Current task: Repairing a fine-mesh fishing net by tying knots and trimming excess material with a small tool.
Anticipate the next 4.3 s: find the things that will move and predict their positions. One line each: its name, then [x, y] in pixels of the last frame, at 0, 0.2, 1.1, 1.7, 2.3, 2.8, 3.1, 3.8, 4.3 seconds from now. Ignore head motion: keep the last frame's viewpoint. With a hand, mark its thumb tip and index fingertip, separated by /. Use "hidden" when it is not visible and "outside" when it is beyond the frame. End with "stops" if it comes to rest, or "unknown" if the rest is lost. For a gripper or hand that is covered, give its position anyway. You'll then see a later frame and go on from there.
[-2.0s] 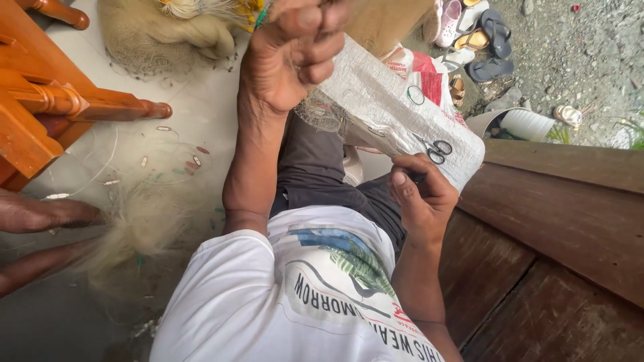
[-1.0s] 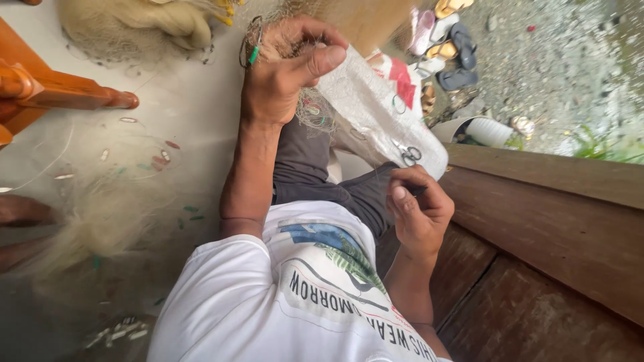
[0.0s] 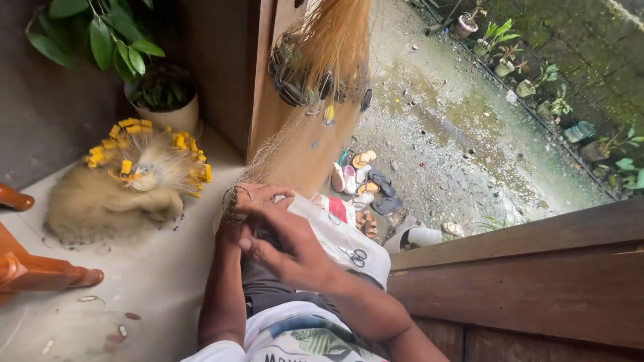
fine-mesh fishing net: [277, 161] [275, 161] [202, 159] [200, 163] [206, 165] [204, 165] [209, 173] [192, 181] [187, 179]
left hand: [277, 203]/[288, 192] [272, 202]/[282, 185] [229, 179]/[232, 173] [226, 181]/[233, 184] [232, 181]/[234, 193] [234, 185]/[237, 186] [232, 191]/[238, 193] [220, 198]/[224, 198] [222, 201]/[221, 201]
right hand: [242, 248]/[236, 216] [237, 227]/[231, 194] [244, 200]/[239, 185] [241, 191]/[236, 184] [248, 184]/[260, 163] [253, 188]/[272, 165] [236, 196]/[235, 179] [284, 237]/[283, 226] [280, 194]/[274, 184]

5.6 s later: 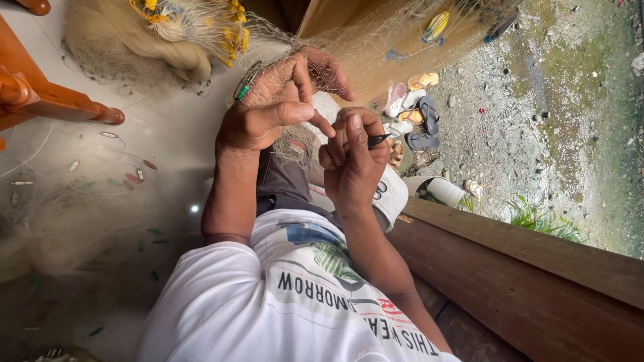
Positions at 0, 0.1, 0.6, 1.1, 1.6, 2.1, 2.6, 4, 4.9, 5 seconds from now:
fine-mesh fishing net: [287, 65] [286, 65] [289, 72] [291, 71] [300, 73] [304, 77] [301, 76] [299, 79] stops
small black netting needle: [372, 142] [378, 150] [380, 157] [376, 128] [373, 102] [369, 109] [373, 109] [370, 113] stops
left hand: [304, 114]/[303, 106] [306, 112]/[304, 105] [314, 127]/[313, 121] [311, 125]/[304, 123] [314, 119]/[314, 112] [321, 124]/[318, 122] [323, 122]/[317, 123] [318, 123]/[316, 120] [318, 122]/[317, 119] [317, 117]/[315, 114]
right hand: [359, 124]/[349, 117] [360, 129]/[353, 125] [347, 129]/[358, 114] [332, 136]/[334, 138] [364, 98]/[351, 84] [347, 105]/[346, 106] [347, 100]/[348, 96] [349, 112]/[347, 80] [345, 113]/[352, 85] [349, 113]/[353, 85]

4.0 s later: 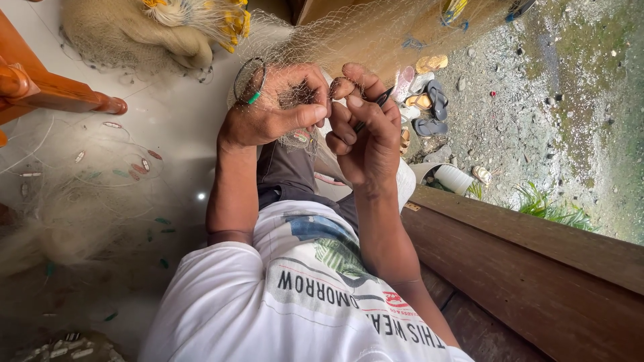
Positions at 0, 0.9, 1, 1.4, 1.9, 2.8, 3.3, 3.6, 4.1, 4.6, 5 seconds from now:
fine-mesh fishing net: [300, 65] [298, 66] [295, 64] [275, 61] [278, 56] [354, 67] [339, 66] [310, 61] [296, 60] [307, 64] [303, 64]
small black netting needle: [377, 103] [373, 103] [374, 105] [382, 149] [373, 106] [413, 132] [400, 124] [391, 116] [389, 85] [391, 90] [423, 130]
left hand: [320, 114]/[318, 111] [321, 113]/[320, 110] [319, 108]/[317, 104] [303, 98]/[299, 94] [312, 98]/[297, 89] [349, 95]/[366, 85] [340, 85]/[351, 77] [327, 74]/[333, 67] [322, 82]/[324, 78] [326, 90]/[330, 88] [324, 88]/[327, 83]
right hand: [354, 101]/[352, 67] [349, 102]/[358, 71] [354, 102]/[359, 72] [414, 134]/[396, 101] [343, 103]/[345, 92] [387, 108]/[394, 107] [368, 97]/[378, 96] [357, 92]/[366, 88] [363, 72]/[371, 61] [359, 77]/[375, 56] [390, 108]/[397, 99]

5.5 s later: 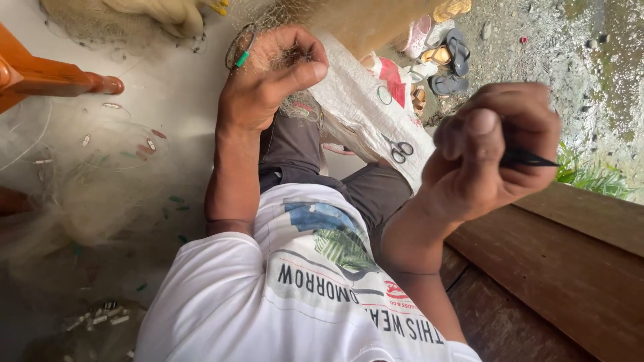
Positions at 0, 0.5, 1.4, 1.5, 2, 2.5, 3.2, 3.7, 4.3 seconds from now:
fine-mesh fishing net: [287, 42] [288, 44] [282, 45] [283, 45] [282, 46] [279, 45] [282, 45] [280, 43] [271, 46]
small black netting needle: [523, 159] [397, 120] [383, 101] [386, 100] [387, 103] [387, 109] [389, 106] [405, 95] [414, 199]
right hand: [491, 115]/[490, 113] [344, 99]/[360, 75] [353, 69]/[357, 68] [356, 74]/[360, 73] [353, 69]/[359, 71] [353, 72]/[355, 60] [349, 62]/[357, 64] [353, 68]/[371, 52] [495, 244]/[464, 229]

